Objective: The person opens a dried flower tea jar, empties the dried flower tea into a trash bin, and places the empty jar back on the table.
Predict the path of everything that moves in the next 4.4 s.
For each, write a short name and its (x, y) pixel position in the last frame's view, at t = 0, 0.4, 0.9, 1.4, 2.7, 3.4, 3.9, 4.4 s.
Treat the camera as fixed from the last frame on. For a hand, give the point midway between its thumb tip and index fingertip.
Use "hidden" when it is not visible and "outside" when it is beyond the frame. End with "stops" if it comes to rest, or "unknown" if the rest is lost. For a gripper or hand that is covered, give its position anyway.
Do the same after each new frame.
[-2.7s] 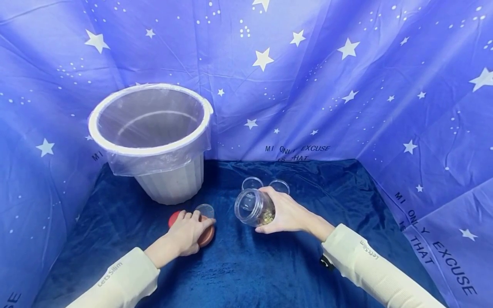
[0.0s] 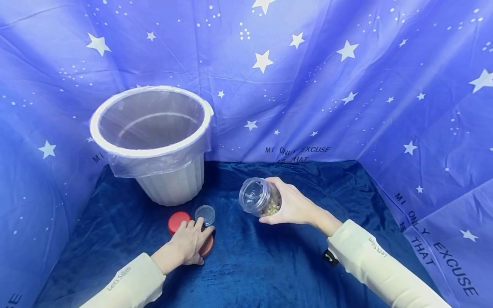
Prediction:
large clear tea jar: (260, 197) (261, 192) (264, 185) (267, 175) (267, 159) stops
dried flower tea: (272, 207) (273, 201) (275, 193) (277, 184) (277, 168) stops
left hand: (214, 246) (219, 223) (222, 205) (204, 194) unknown
right hand: (268, 201) (269, 196) (272, 188) (274, 178) (275, 163) stops

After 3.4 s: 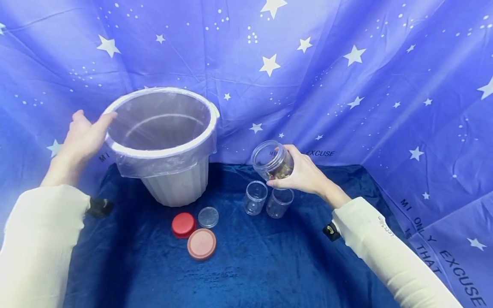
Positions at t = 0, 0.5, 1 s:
left hand: (97, 109) (107, 110) (117, 117)

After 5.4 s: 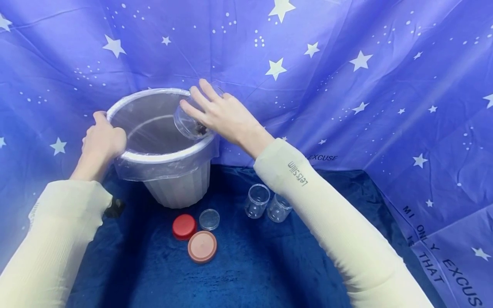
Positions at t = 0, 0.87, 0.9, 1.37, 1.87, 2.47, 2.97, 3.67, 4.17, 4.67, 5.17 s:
large clear tea jar: (196, 116) (200, 113) (200, 113) (209, 103) (212, 99) (198, 109) (188, 117) (190, 118) (188, 114) stops
dried flower tea: (201, 129) (203, 124) (204, 124) (212, 115) (215, 111) (206, 120) hidden hidden (192, 128) (186, 128) (183, 127)
right hand: (204, 105) (213, 102) (212, 103) (221, 102) (229, 99) (216, 97) (196, 106) (200, 108) (205, 109) (200, 110) (194, 105)

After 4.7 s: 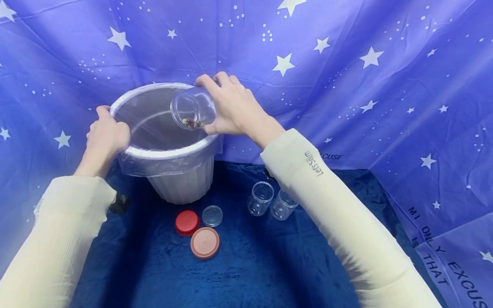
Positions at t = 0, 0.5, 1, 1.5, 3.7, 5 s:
right hand: (206, 106) (200, 100) (190, 117) (188, 111) (182, 114) (204, 106)

